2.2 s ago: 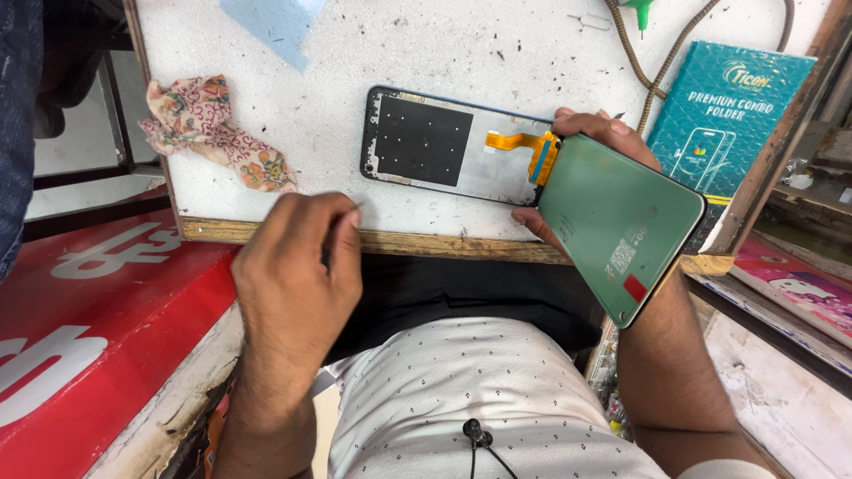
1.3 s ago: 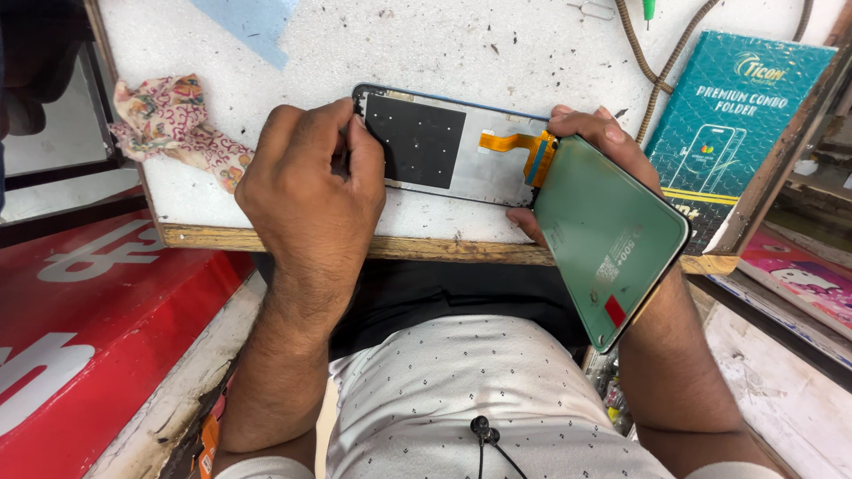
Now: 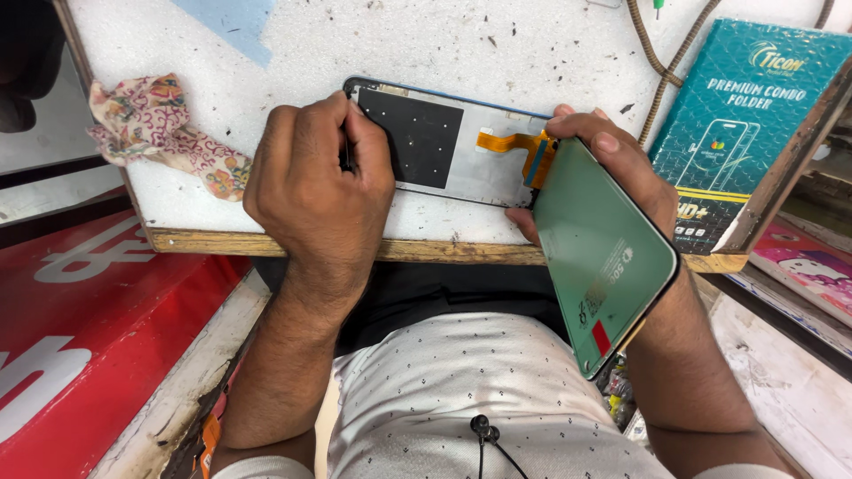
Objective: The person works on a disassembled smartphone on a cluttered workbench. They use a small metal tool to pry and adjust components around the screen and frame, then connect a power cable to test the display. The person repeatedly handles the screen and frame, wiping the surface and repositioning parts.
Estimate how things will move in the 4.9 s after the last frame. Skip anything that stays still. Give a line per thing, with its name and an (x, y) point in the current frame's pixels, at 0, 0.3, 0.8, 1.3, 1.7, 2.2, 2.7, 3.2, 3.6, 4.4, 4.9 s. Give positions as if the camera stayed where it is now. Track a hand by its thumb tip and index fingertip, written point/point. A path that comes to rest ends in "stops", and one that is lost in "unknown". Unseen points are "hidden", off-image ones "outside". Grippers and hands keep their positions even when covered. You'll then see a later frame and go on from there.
replacement phone screen with green back and black printed film: (603, 253) (599, 258) (602, 260) (596, 262) (602, 252) (599, 254) (600, 258) (628, 251) (636, 240) (359, 147) (278, 105)
thin metal pry tool: (349, 154) (345, 153) (338, 151) (334, 149) (331, 147) (328, 146) hidden hidden hidden hidden hidden
left hand: (347, 107)/(343, 109) (343, 105)/(340, 102) (346, 103)/(343, 113) (347, 98)/(344, 117) (355, 91)/(347, 96) (344, 103)/(338, 99) (346, 95)/(339, 92) (280, 122)/(269, 126) (343, 207)/(321, 204) (260, 183)/(263, 177) (179, 130)/(182, 128)
right hand: (506, 220)/(582, 145) (503, 216)/(579, 141) (509, 217)/(572, 136) (507, 218)/(574, 138) (510, 215)/(575, 134) (505, 212)/(573, 135) (504, 210)/(572, 135) (504, 226)/(593, 138) (503, 225)/(584, 141) (439, 220)/(451, 106) (604, 179)/(646, 120)

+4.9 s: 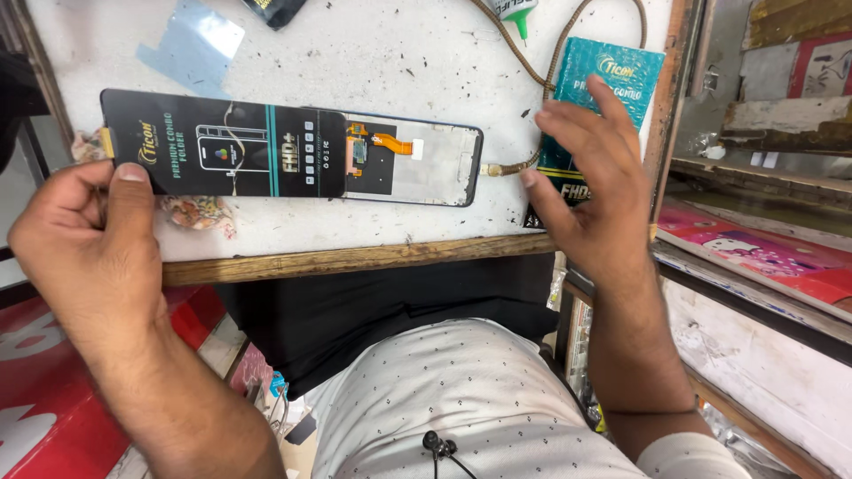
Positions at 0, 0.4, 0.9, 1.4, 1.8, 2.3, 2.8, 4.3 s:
replacement phone screen with green back and black printed film: (224, 146) (247, 142) stops
left hand: (129, 176)/(132, 174) (250, 221)/(238, 185) (438, 181)/(435, 162) (460, 152)/(452, 138) (466, 149)/(458, 137) (452, 140)/(446, 140) (443, 145)/(438, 141) (433, 194)/(418, 169)
right hand: (519, 173)/(537, 119) (488, 213)/(504, 152) (468, 215)/(497, 139) stops

